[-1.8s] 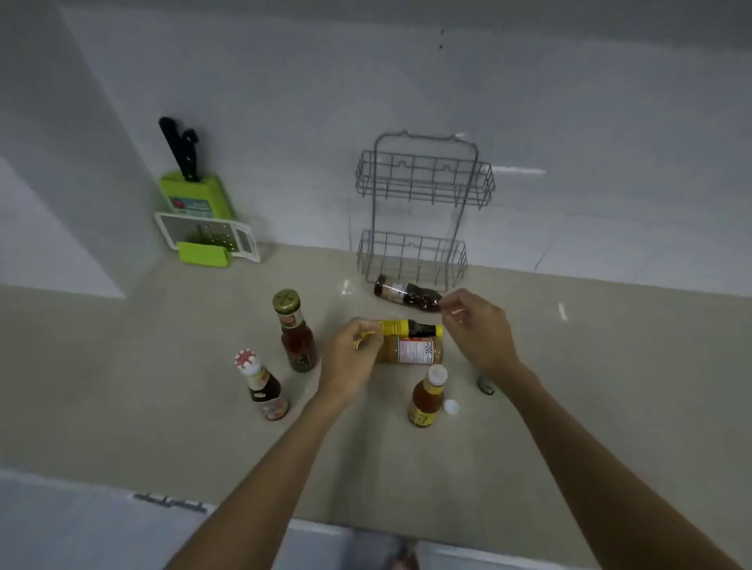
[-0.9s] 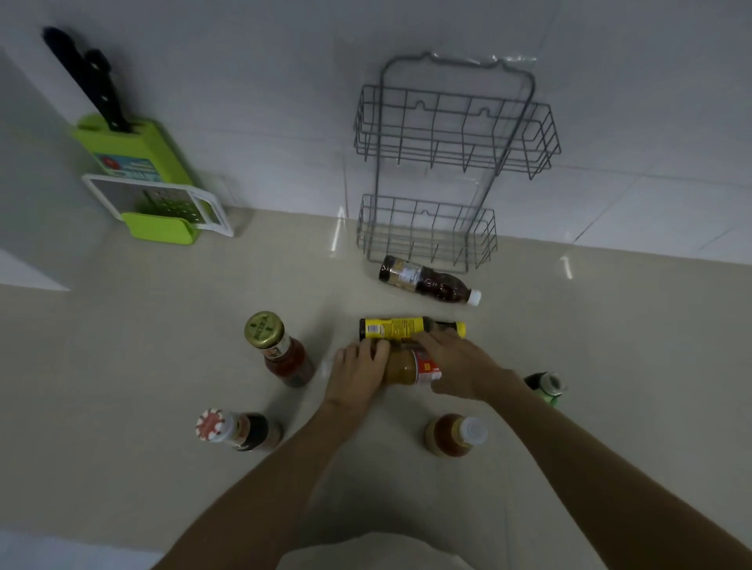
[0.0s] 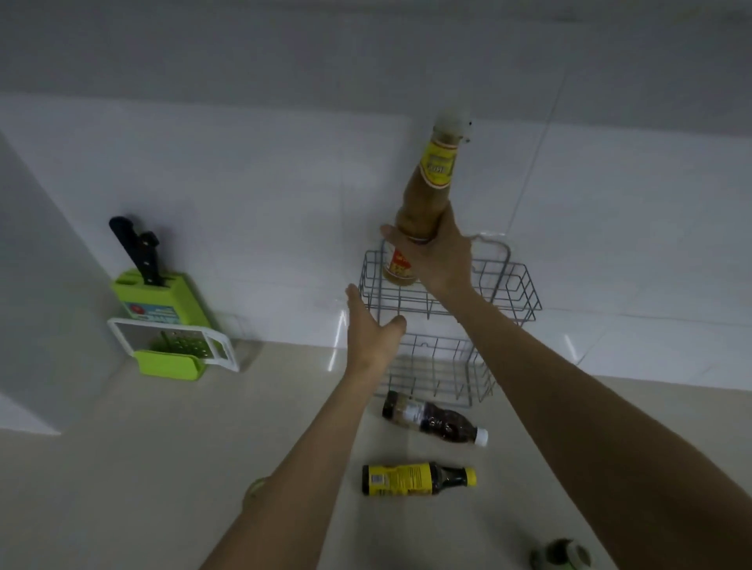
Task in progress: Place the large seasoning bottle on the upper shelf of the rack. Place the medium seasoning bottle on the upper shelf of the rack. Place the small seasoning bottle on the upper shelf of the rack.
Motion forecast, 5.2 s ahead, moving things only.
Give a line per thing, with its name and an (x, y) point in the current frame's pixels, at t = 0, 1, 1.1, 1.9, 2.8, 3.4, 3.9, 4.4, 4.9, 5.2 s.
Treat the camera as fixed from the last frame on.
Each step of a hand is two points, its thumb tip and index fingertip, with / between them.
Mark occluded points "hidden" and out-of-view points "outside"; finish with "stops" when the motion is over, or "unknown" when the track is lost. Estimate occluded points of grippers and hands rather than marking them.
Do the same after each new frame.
large tan sauce bottle with red and yellow labels: (423, 202) (384, 240) stops
medium dark bottle with white cap: (432, 420) (432, 420) (432, 420) (441, 412) (489, 217) (420, 247) (420, 255) stops
small Maggi bottle with yellow label and cap: (415, 478) (415, 478) (415, 478) (415, 478) (415, 478) (415, 478) (415, 478) (419, 479) (432, 445) (454, 390)
left hand: (402, 318)/(353, 282) (385, 344)/(346, 306) (390, 378)/(361, 342) (428, 450)/(423, 403) (415, 325)/(363, 275) (439, 319)/(375, 257) (425, 326)/(364, 261) (387, 498)/(394, 452) (419, 468)/(434, 468) (436, 419)/(456, 410)
right hand: (382, 226)/(419, 208) (446, 344)/(449, 328) (448, 398)/(452, 381) (479, 404)/(452, 390) (457, 221)/(505, 187) (386, 249)/(435, 231) (428, 229)/(435, 241) (464, 437)/(461, 412) (461, 421)/(461, 417) (474, 377)/(455, 362)

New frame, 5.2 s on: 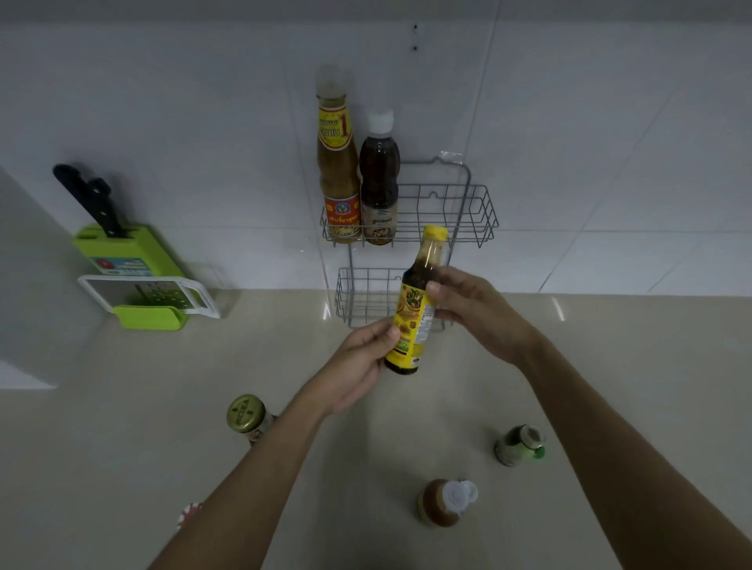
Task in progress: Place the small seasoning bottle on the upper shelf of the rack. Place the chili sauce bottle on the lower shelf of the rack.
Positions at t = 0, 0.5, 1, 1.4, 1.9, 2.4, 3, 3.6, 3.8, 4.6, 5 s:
small Maggi bottle with yellow label and cap: (415, 306) (440, 149) (416, 186) stops
red chili sauce bottle with gold cap: (255, 422) (255, 422) (255, 422) (255, 422) (255, 422) (255, 422) (196, 448) (257, 450) (261, 509) (370, 305) (354, 271)
left hand: (400, 333)/(417, 323) (368, 214)/(311, 192) (398, 230)/(324, 187) (397, 241)/(317, 191) (337, 278)/(283, 228) (184, 443)/(192, 395) (274, 411)/(263, 390) (324, 406)/(310, 396) (338, 448)/(333, 433) (381, 357)/(353, 315) (347, 334)/(322, 298)
right hand: (429, 289)/(414, 279) (402, 138)/(449, 119) (382, 170)/(426, 161) (382, 182)/(420, 172) (403, 246)/(416, 223) (228, 429)/(238, 384) (197, 394)/(226, 360) (297, 345)/(296, 314) (270, 358)/(299, 331) (355, 328)/(369, 292) (349, 293)/(358, 268)

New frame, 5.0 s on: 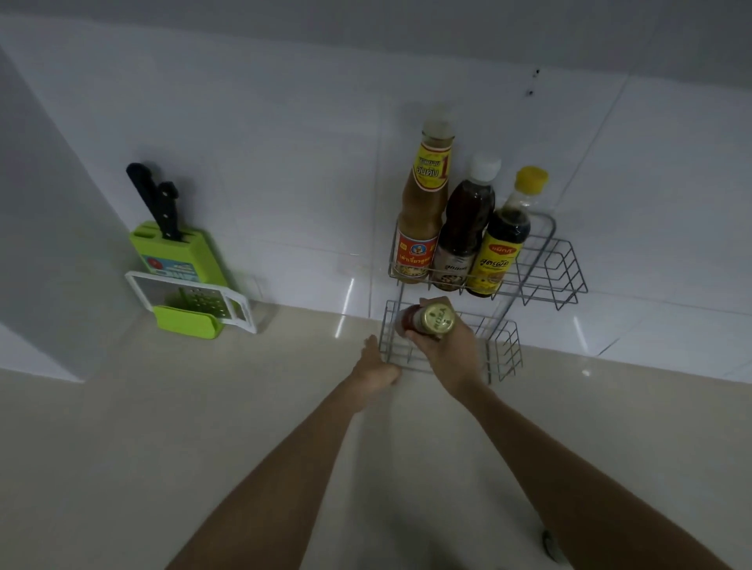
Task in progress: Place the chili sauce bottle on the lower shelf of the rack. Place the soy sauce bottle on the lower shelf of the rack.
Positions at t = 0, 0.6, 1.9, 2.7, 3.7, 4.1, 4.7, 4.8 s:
red chili sauce bottle with gold cap: (424, 320) (401, 321) stops
dark soy sauce bottle with red-and-white cap: outside outside outside outside outside outside (411, 465) (419, 451)
left hand: (395, 379)/(370, 333) (392, 378)/(390, 343) (187, 556)/(239, 488) outside (362, 553)/(349, 560) outside/(362, 568) (410, 516)/(396, 454) (409, 499)/(398, 447)
right hand: (407, 338)/(420, 312) (393, 319)/(410, 302) outside/(234, 544) (280, 563)/(253, 539) (304, 526)/(335, 475) (342, 523)/(375, 485) (423, 361)/(443, 378) (411, 424)/(426, 398)

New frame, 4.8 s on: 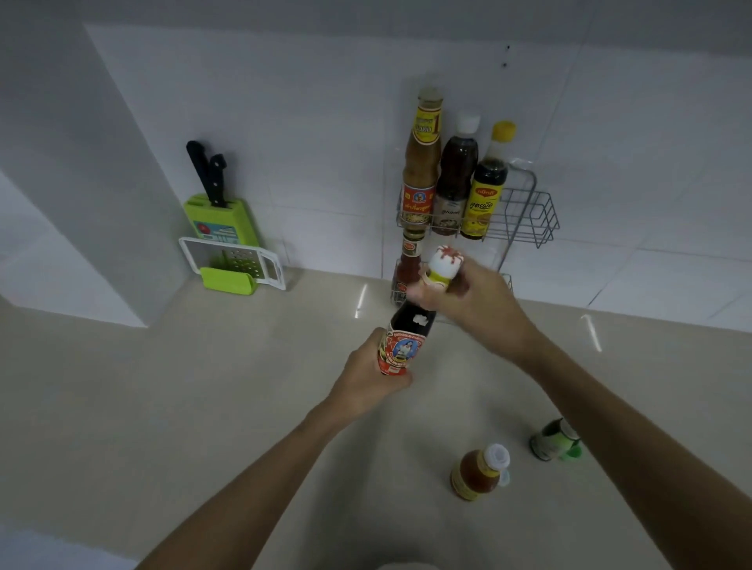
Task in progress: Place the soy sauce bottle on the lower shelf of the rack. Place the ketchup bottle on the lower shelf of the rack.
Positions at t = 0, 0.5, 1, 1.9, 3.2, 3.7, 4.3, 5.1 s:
dark soy sauce bottle with red-and-white cap: (416, 315) (451, 272) (433, 276) stops
ketchup bottle with yellow label: (478, 472) (478, 472) (478, 472) (478, 472) (473, 433) (476, 415) (477, 332) (459, 278)
white bottle cap: (504, 478) (504, 478) (504, 478) hidden hidden (517, 375) (506, 302) (467, 252)
left hand: (413, 378)/(405, 345) (417, 305)/(385, 266) (412, 303)/(403, 265) (429, 438)/(442, 392) (482, 461)/(480, 434) (491, 440)/(477, 412) (465, 386)/(437, 334) (422, 299)/(407, 261)
right hand: (410, 292)/(422, 284) (440, 286)/(451, 266) (430, 282)/(439, 264) (509, 473)/(489, 440) (516, 382)/(510, 392) (497, 365)/(507, 385) (469, 338)/(484, 316) (454, 284)/(466, 267)

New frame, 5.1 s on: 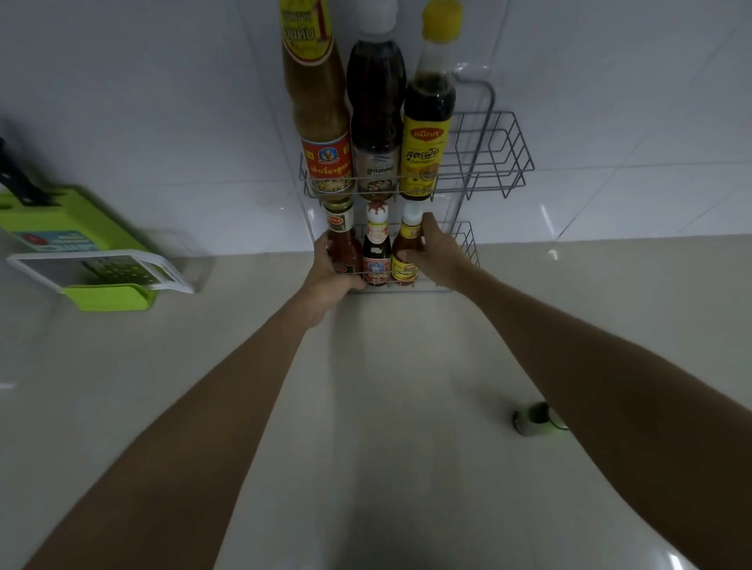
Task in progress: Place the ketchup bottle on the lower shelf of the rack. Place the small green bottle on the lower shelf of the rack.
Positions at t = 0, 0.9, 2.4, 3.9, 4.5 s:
small green-labelled bottle: (537, 420) (539, 417) (504, 440) (486, 354) (449, 237)
green bottle cap: hidden (601, 393) (566, 402) (533, 329) (463, 219)
left hand: (365, 286)/(338, 234) (542, 449)/(534, 386) (530, 468)/(540, 457) (493, 397)/(471, 364) (419, 300)/(395, 247)
right hand: (403, 254)/(415, 227) (584, 393)/(597, 381) (562, 398)/(536, 380) (510, 355)/(515, 307) (449, 249)/(457, 224)

